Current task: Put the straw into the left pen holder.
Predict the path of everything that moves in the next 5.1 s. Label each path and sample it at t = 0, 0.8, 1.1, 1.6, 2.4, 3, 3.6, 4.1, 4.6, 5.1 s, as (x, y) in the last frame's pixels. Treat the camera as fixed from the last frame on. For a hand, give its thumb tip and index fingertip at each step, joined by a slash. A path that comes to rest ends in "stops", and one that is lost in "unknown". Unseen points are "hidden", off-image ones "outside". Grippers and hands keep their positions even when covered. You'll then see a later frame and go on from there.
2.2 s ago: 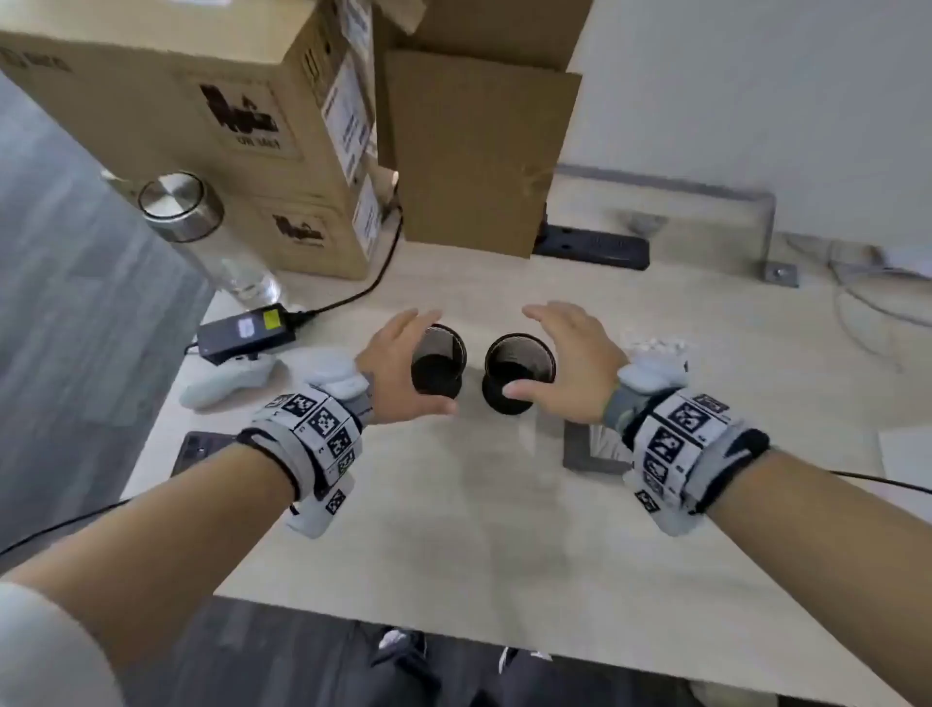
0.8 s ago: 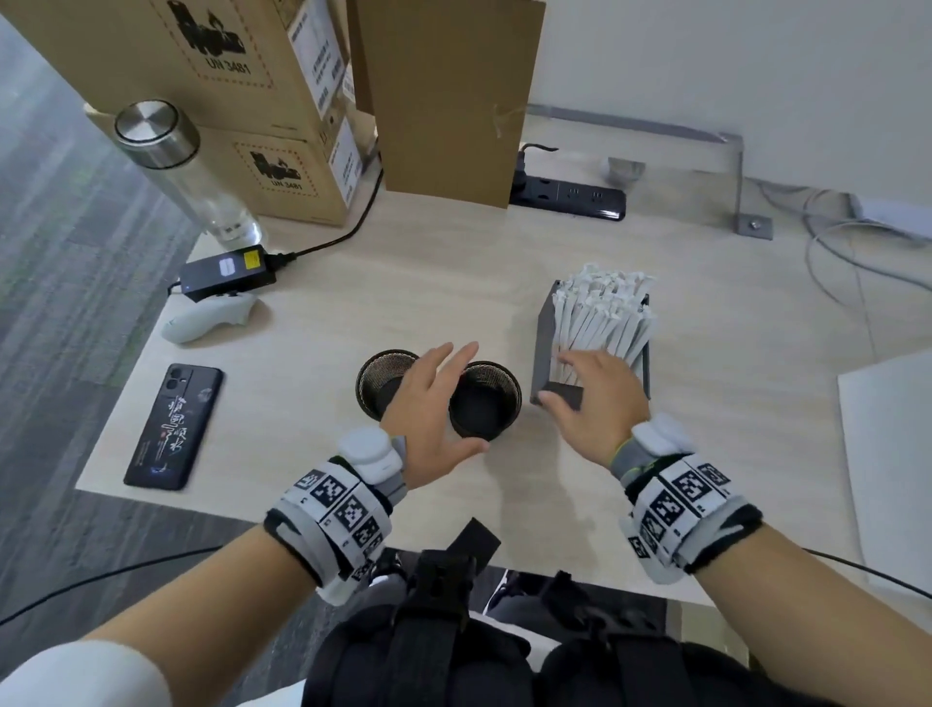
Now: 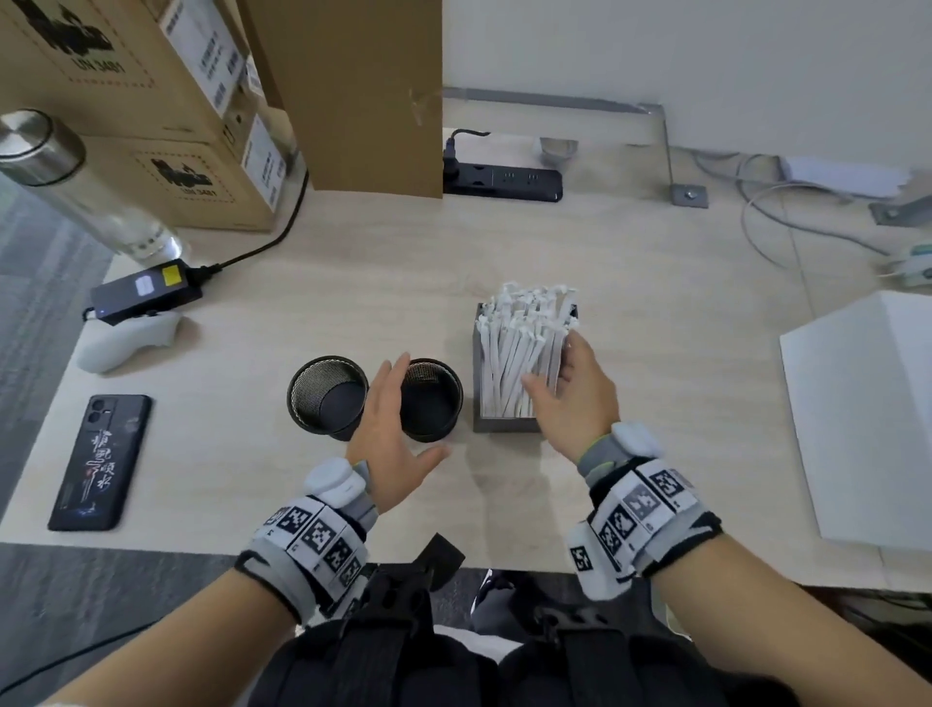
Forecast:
black mesh pen holder: (430, 399) (438, 410) (437, 424) (444, 446) (418, 445) (422, 449) (437, 426) (438, 429) (424, 433) (435, 431)
bunch of white wrapped straws: hidden (569, 354) (613, 334) (461, 394) (419, 408) (417, 420) (426, 398) (426, 400) hidden hidden
bunch of white wrapped straws: hidden hidden hidden hidden hidden (520, 364) (543, 368) (524, 341) (438, 393) hidden
left hand: (448, 445)/(403, 357) (462, 445)/(423, 379) (458, 461)/(433, 386) (467, 494)/(445, 400) (443, 478)/(414, 402) (434, 490)/(414, 404) (452, 465)/(425, 390) (448, 463)/(429, 384) (445, 465)/(431, 391) (448, 463)/(425, 395)
right hand: (520, 372)/(563, 332) (538, 347)/(542, 352) (606, 287)/(592, 309) (427, 356)/(440, 356) (512, 344)/(530, 324) (487, 368)/(507, 365) (538, 354)/(534, 351) (509, 312)/(518, 326) (407, 409)/(433, 380) (496, 349)/(523, 321)

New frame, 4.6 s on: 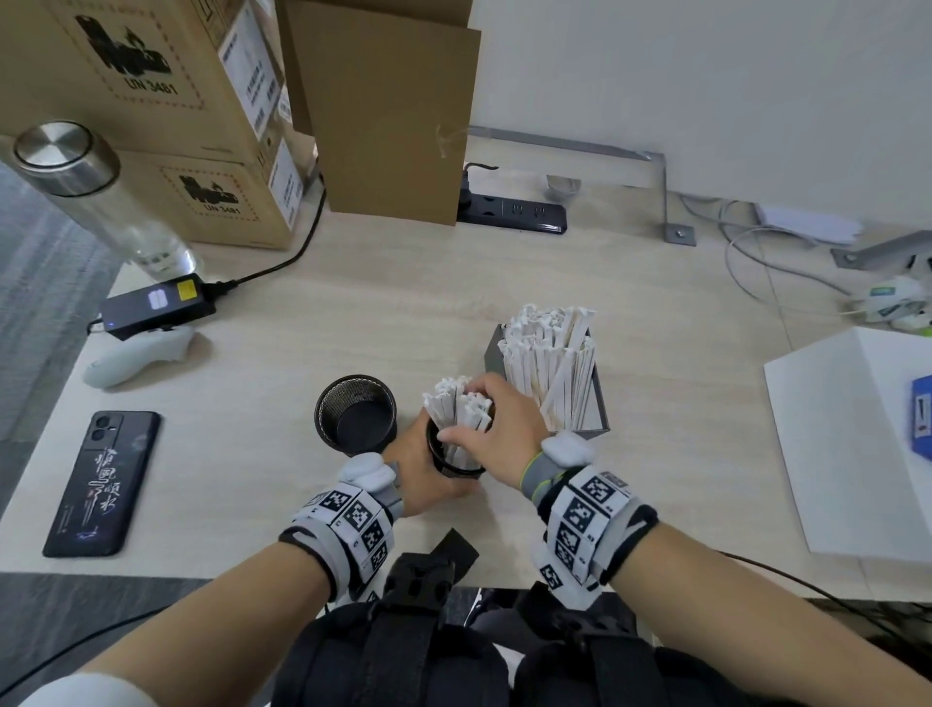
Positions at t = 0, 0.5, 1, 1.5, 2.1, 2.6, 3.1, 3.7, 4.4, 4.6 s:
bunch of white wrapped straws: hidden hidden (520, 376) (566, 341) (533, 365) (484, 415) hidden hidden hidden hidden
right hand: (440, 428)/(465, 401) (523, 371)/(546, 346) (497, 378)/(523, 383) (542, 327)/(549, 328) (537, 305)/(524, 333) (468, 376)/(485, 351) (441, 422)/(457, 364) (603, 412)/(607, 408) (513, 404)/(526, 397) (510, 410)/(520, 407)

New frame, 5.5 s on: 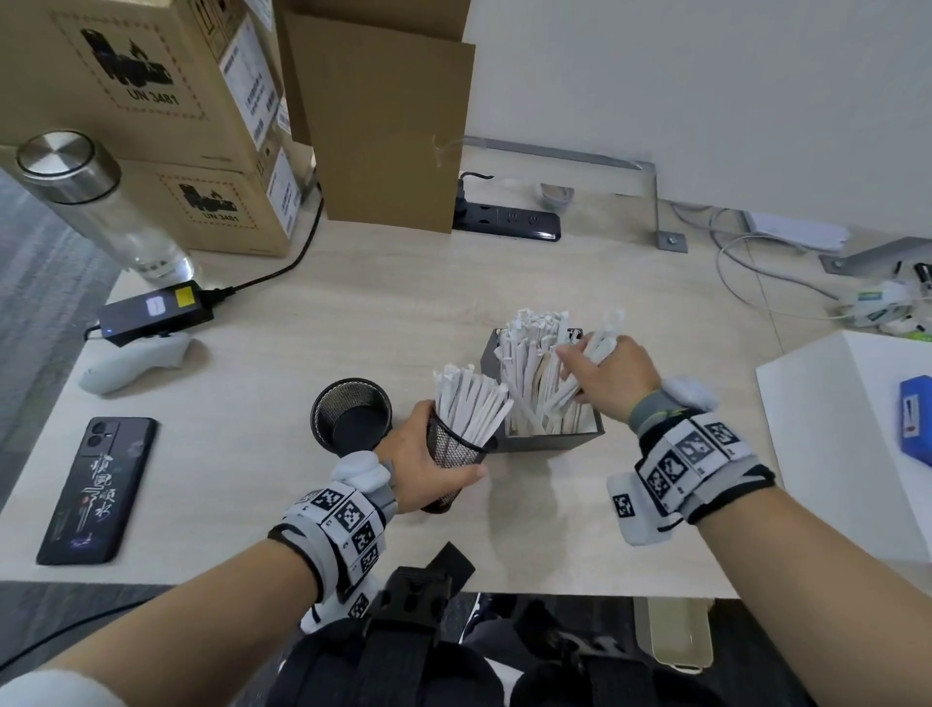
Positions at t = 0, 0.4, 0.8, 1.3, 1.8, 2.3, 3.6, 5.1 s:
bunch of white wrapped straws: (581, 370) (497, 375) hidden hidden hidden hidden hidden hidden
left hand: (487, 471)/(447, 407) (486, 463)/(450, 404) (481, 457)/(462, 406) (482, 452)/(443, 393) (480, 456)/(441, 394) (482, 457)/(438, 394) (471, 456)/(444, 399) (480, 458)/(436, 391)
right hand: (553, 337)/(572, 368) (464, 367)/(481, 380) (447, 406)/(456, 350) (571, 368)/(583, 354) (522, 397)/(547, 377) (545, 379)/(549, 381) (444, 416)/(453, 342) (517, 392)/(541, 378)

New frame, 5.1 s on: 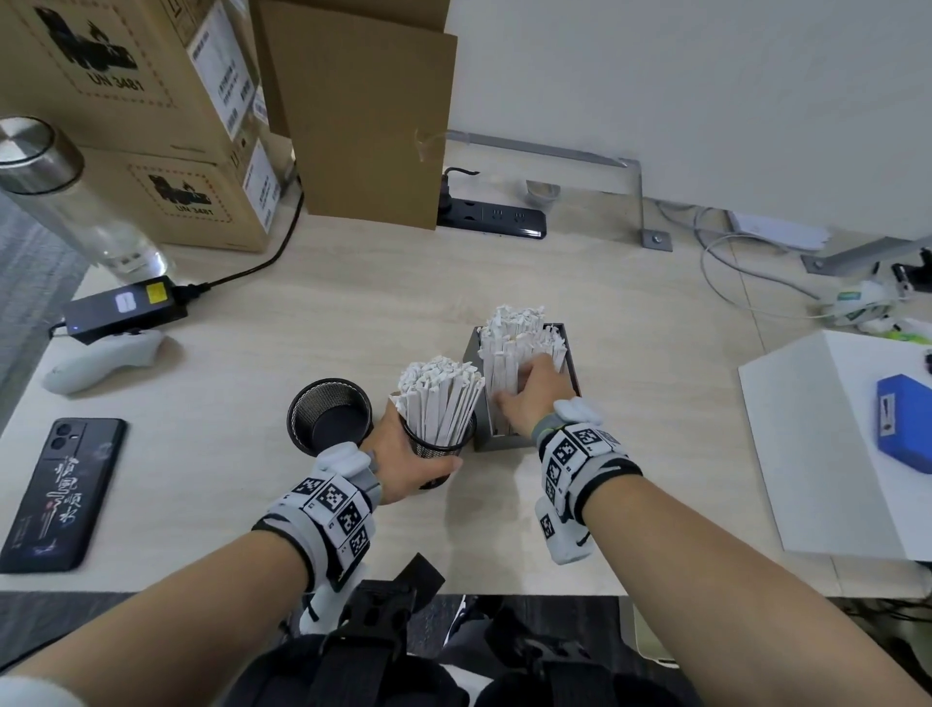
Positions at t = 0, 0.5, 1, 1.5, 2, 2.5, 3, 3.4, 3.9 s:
bunch of white wrapped straws: hidden (530, 373) (527, 344) (442, 405) hidden hidden hidden hidden hidden
bunch of white wrapped straws: hidden hidden hidden hidden hidden hidden (526, 376) (554, 367) (476, 385)
left hand: (462, 459)/(418, 391) (461, 459)/(419, 393) (460, 456)/(423, 393) (456, 462)/(420, 410) (456, 452)/(434, 405) (462, 462)/(422, 395) stops
right hand: (500, 392)/(525, 378) (506, 393)/(521, 395) (505, 318)/(516, 345) (411, 418)/(434, 379) (405, 440)/(413, 376) (510, 382)/(551, 371) (505, 383)/(527, 373) (528, 343)/(564, 374) (444, 371)/(480, 395)

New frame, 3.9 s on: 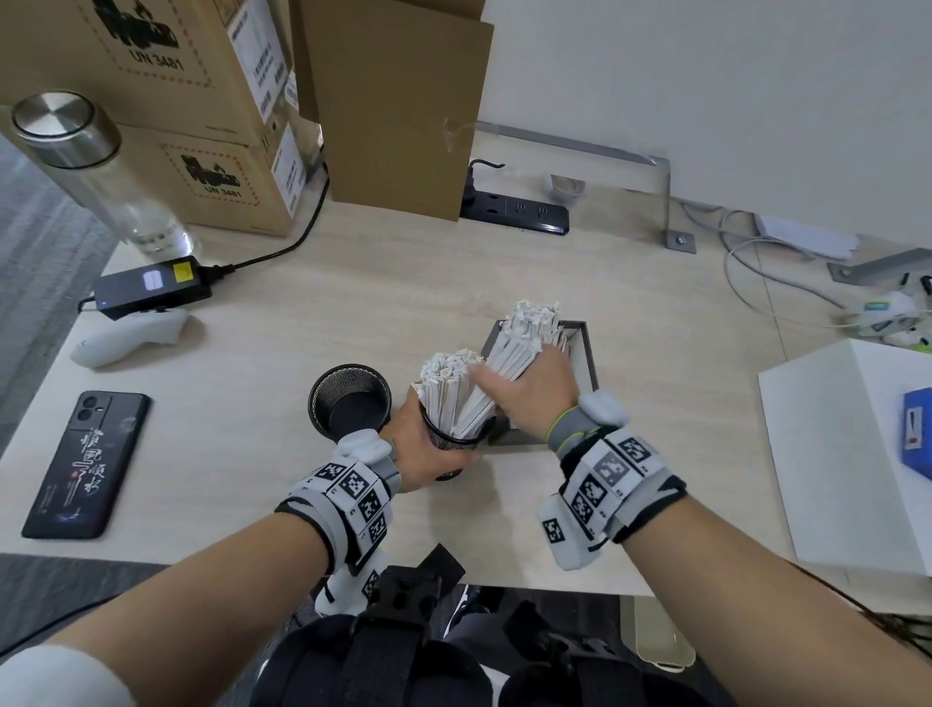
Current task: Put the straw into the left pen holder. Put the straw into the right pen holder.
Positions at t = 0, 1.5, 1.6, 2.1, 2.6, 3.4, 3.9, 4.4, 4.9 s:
black mesh pen holder: (454, 437) (451, 439) (452, 438) (453, 437) (454, 437) (443, 440) (452, 425) (442, 313) (442, 320)
bunch of white wrapped straws: hidden hidden hidden (560, 369) (532, 348) hidden hidden hidden hidden
left hand: (477, 454)/(447, 384) (480, 455)/(437, 393) (481, 455)/(438, 392) (479, 453)/(438, 387) (480, 453)/(441, 386) (471, 450)/(437, 406) (476, 435)/(459, 386) (468, 321)/(431, 286) (459, 323)/(389, 286)
right hand: (468, 362)/(501, 389) (520, 372)/(545, 353) (513, 373)/(537, 363) (543, 361)/(551, 382) (510, 308)/(527, 340) (448, 396)/(461, 338) (450, 408)/(471, 338) (505, 411)/(517, 383) (494, 424)/(509, 386)

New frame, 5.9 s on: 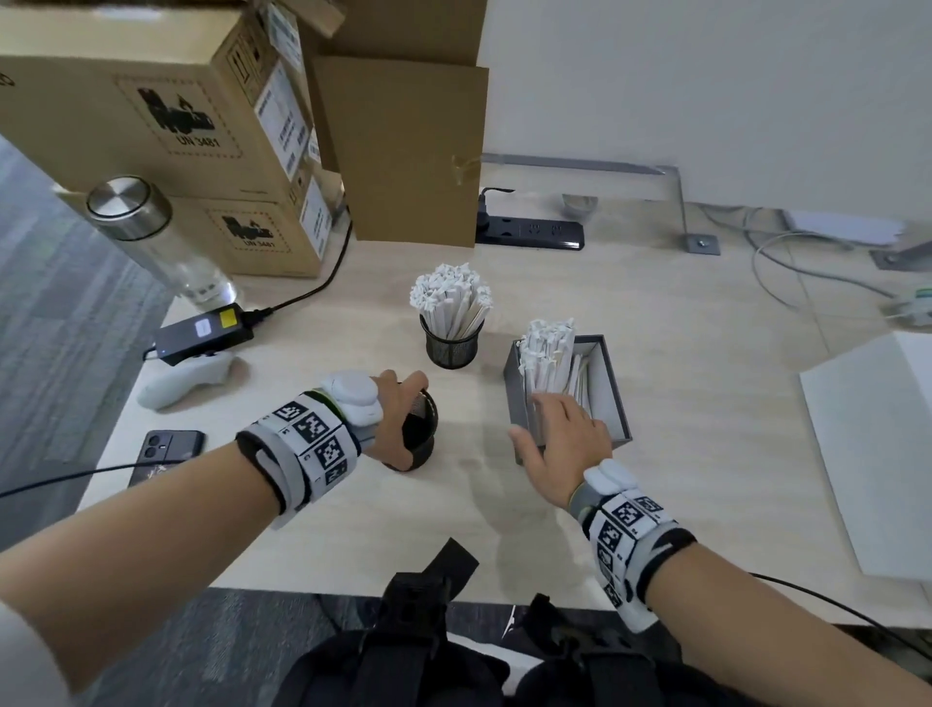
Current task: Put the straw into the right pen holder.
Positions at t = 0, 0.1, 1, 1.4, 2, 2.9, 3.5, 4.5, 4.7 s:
black mesh pen holder: (417, 429) (436, 425) (473, 412) (468, 411) (470, 414) (488, 431) (468, 416) (478, 423) (494, 425)
bunch of white wrapped straws: hidden hidden (551, 392) (548, 392) (570, 384) (495, 394) (460, 388) (473, 387) (486, 378)
bunch of white wrapped straws: hidden hidden hidden hidden hidden hidden (532, 371) (576, 353) (524, 374)
left hand: (407, 463)/(413, 395) (423, 464)/(431, 391) (487, 456)/(460, 396) (486, 449)/(456, 393) (483, 451)/(461, 389) (512, 466)/(493, 392) (487, 448)/(456, 389) (501, 451)/(468, 388) (516, 454)/(489, 388)
right hand: (515, 425)/(534, 399) (535, 398)/(555, 375) (532, 397)/(541, 384) (532, 406)/(537, 399) (544, 371)/(564, 378) (479, 358)/(489, 346) (505, 395)/(527, 385) (575, 303)/(577, 330) (504, 331)/(520, 345)

